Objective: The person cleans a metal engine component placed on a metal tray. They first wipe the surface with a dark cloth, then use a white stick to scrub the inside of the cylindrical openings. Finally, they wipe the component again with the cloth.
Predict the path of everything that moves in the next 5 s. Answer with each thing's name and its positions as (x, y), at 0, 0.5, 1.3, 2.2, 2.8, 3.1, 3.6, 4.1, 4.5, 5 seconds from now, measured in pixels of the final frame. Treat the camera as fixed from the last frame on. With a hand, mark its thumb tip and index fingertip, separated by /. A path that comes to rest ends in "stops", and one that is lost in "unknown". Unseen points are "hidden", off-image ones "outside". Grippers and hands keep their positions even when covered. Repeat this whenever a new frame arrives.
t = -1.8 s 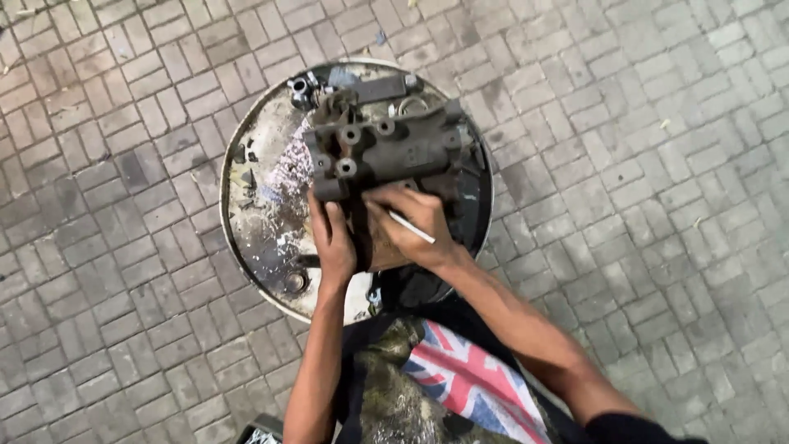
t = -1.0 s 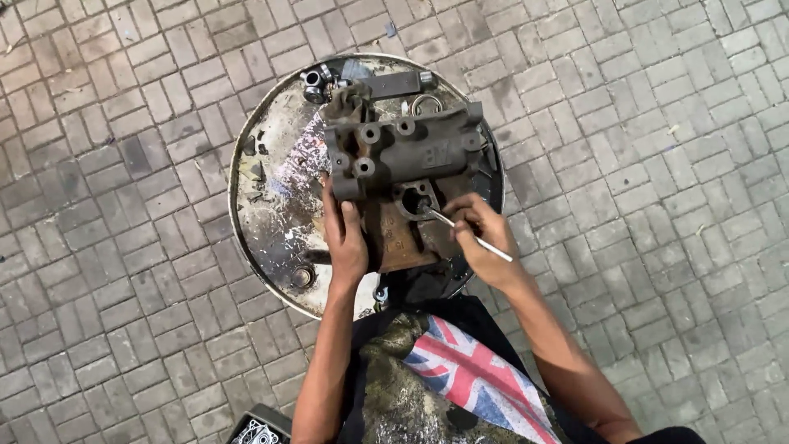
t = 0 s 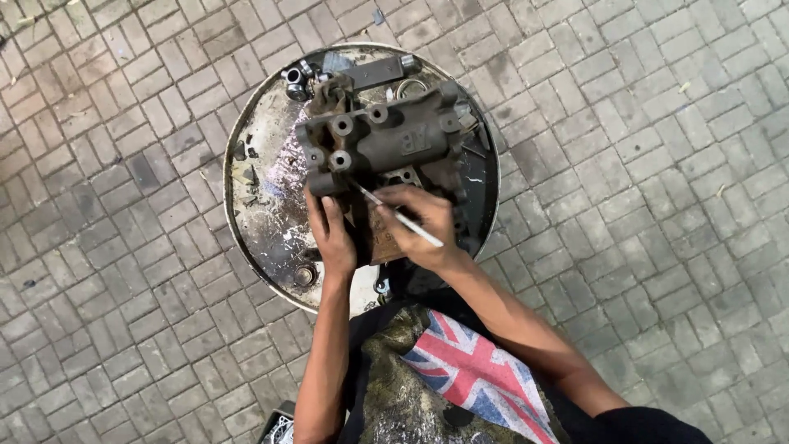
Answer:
thin white-handled brush: (401, 218) (405, 218) (405, 216) (408, 203) (406, 212) (410, 225) (403, 225) stops
left hand: (326, 197)/(317, 168) (328, 195)/(306, 172) (325, 198)/(305, 183) (325, 190)/(304, 168) (326, 197)/(306, 178) (325, 197)/(307, 192) (312, 197)/(318, 168) (311, 194)/(313, 168) (315, 192)/(315, 168) (320, 191)/(335, 162)
right hand: (376, 204)/(375, 199) (379, 207)/(377, 203) (378, 206)/(372, 202) (377, 195)/(373, 195) (375, 204)/(369, 200) (380, 222)/(376, 219) (374, 207)/(369, 206) (375, 206)/(373, 206) (375, 203)/(367, 203) (374, 211)/(370, 207)

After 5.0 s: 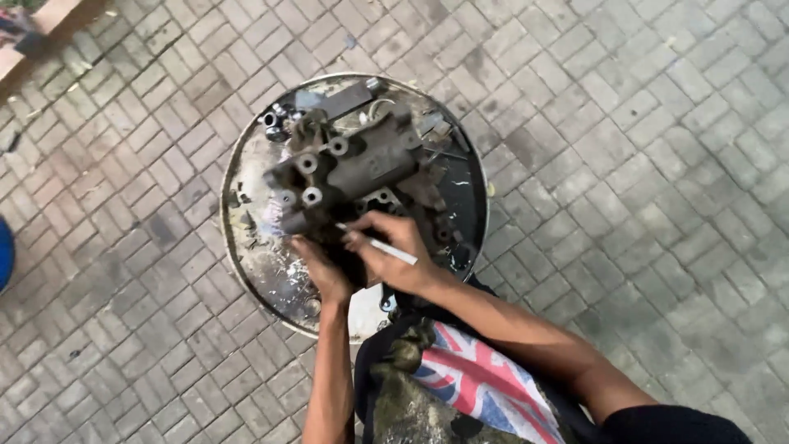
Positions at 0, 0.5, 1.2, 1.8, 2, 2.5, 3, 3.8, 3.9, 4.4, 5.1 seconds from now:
left hand: (296, 227)/(310, 196) (301, 234)/(303, 205) (299, 218)/(299, 202) (303, 233)/(298, 220) (297, 230)/(292, 214) (299, 225)/(293, 206) (297, 232)/(287, 215) (305, 229)/(325, 199) (308, 224)/(306, 206) (303, 216)/(302, 204) (299, 237)/(311, 209)
right hand: (352, 236)/(347, 233) (342, 231)/(335, 233) (349, 233)/(342, 233) (352, 230)/(344, 231) (337, 229)/(330, 229) (349, 233)/(341, 231) (338, 245)/(331, 246) (349, 230)/(345, 232) (344, 224)/(337, 226) (348, 229)/(340, 229) (346, 233)/(336, 228)

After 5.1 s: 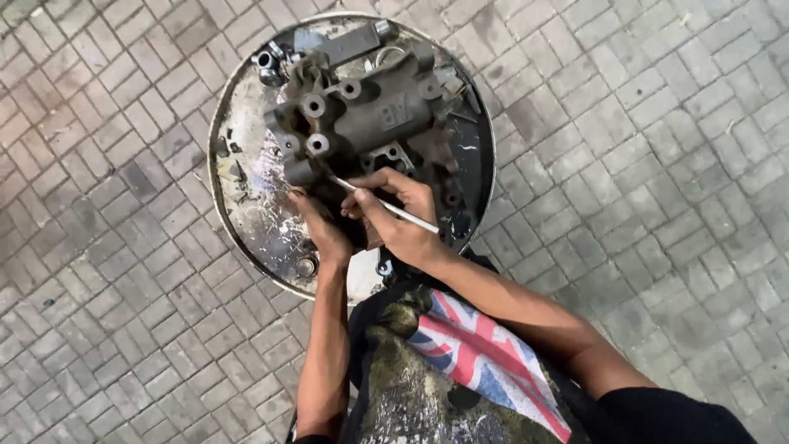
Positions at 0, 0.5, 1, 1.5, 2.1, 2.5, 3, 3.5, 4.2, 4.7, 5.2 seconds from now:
thin white-handled brush: (386, 205) (388, 197) (392, 190) (393, 198) (394, 193) (388, 205) (390, 191) (397, 190) (393, 191) (394, 187) (392, 195)
left hand: (300, 192)/(314, 163) (298, 187)/(292, 161) (304, 186)/(295, 151) (300, 187)/(292, 153) (308, 181)/(303, 145) (307, 186)/(311, 156) (319, 176)/(320, 148) (305, 186)/(299, 168) (298, 184)/(290, 157) stops
right hand: (356, 189)/(346, 184) (347, 181)/(340, 176) (349, 180)/(344, 176) (361, 187)/(362, 183) (357, 184)/(354, 175) (354, 196)/(353, 189) (347, 181)/(345, 176) (360, 178)/(358, 175) (354, 184)/(348, 180) (348, 176)/(343, 174) (349, 178)/(346, 178)

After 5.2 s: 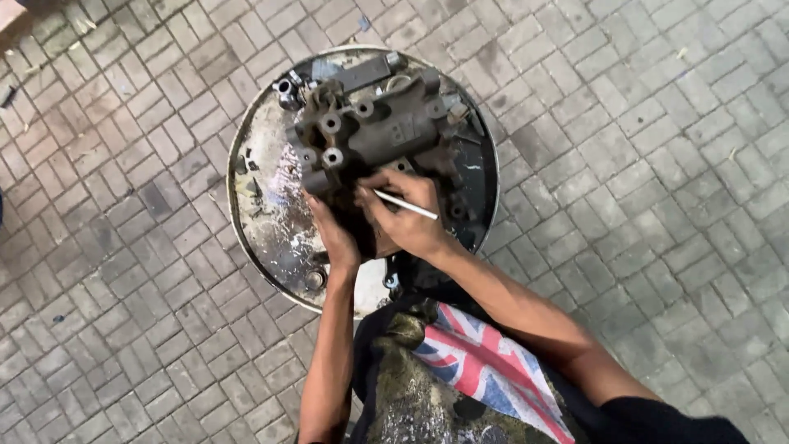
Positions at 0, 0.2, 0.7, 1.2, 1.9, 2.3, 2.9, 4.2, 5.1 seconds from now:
right hand: (360, 186)/(358, 186) (365, 193)/(362, 194) (353, 180)/(351, 183) (365, 190)/(365, 193) (363, 182)/(359, 183) (357, 199)/(357, 202) (366, 173)/(362, 174) (365, 183)/(366, 184) (357, 193)/(359, 193)

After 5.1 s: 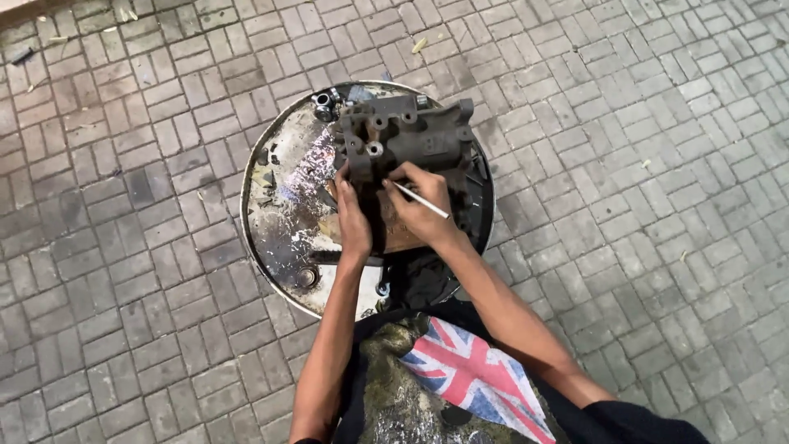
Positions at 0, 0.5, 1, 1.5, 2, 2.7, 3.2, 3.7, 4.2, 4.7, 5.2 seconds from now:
thin white-handled brush: (418, 199) (443, 208) (413, 210) (417, 210) (427, 193) (433, 202) (431, 200) (431, 205) (447, 196) (426, 206) (432, 196)
left hand: (347, 182)/(355, 157) (345, 179)/(351, 158) (350, 176)/(350, 157) (346, 179)/(342, 162) (351, 175)/(341, 162) (350, 181)/(336, 171) (346, 182)/(334, 173) (349, 183)/(342, 169) stops
right hand: (386, 183)/(388, 182) (431, 190)/(419, 173) (393, 195)/(389, 194) (396, 190)/(394, 190) (400, 179)/(398, 179) (405, 195)/(405, 189) (404, 189)/(402, 187) (406, 197)/(407, 194) (427, 183)/(424, 178) (401, 197)/(404, 194) (401, 184)/(398, 179)

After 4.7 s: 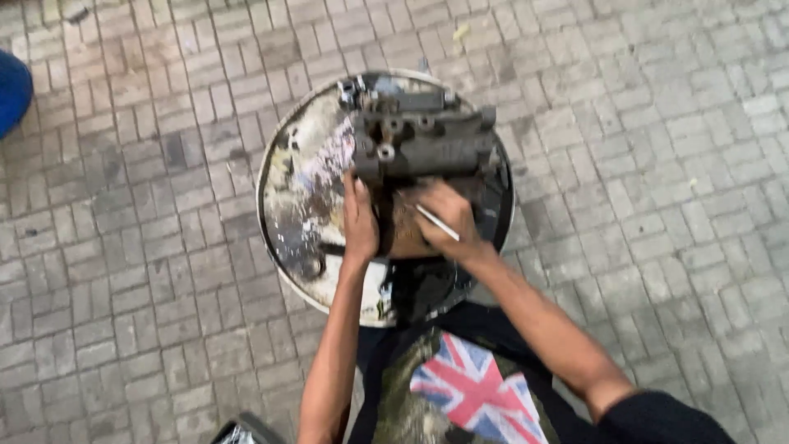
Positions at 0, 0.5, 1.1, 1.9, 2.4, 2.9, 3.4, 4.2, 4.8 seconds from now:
thin white-handled brush: (432, 218) (440, 208) (446, 200) (437, 213) (444, 210) (444, 207) (441, 206) (448, 204) (437, 210)
right hand: (408, 205)/(410, 203) (408, 193)/(406, 187) (419, 180)/(420, 183) (409, 202)/(406, 200) (417, 192)/(410, 189) (415, 191)/(409, 187) (413, 192)/(410, 189) (417, 183)/(409, 181) (405, 190)/(400, 187)

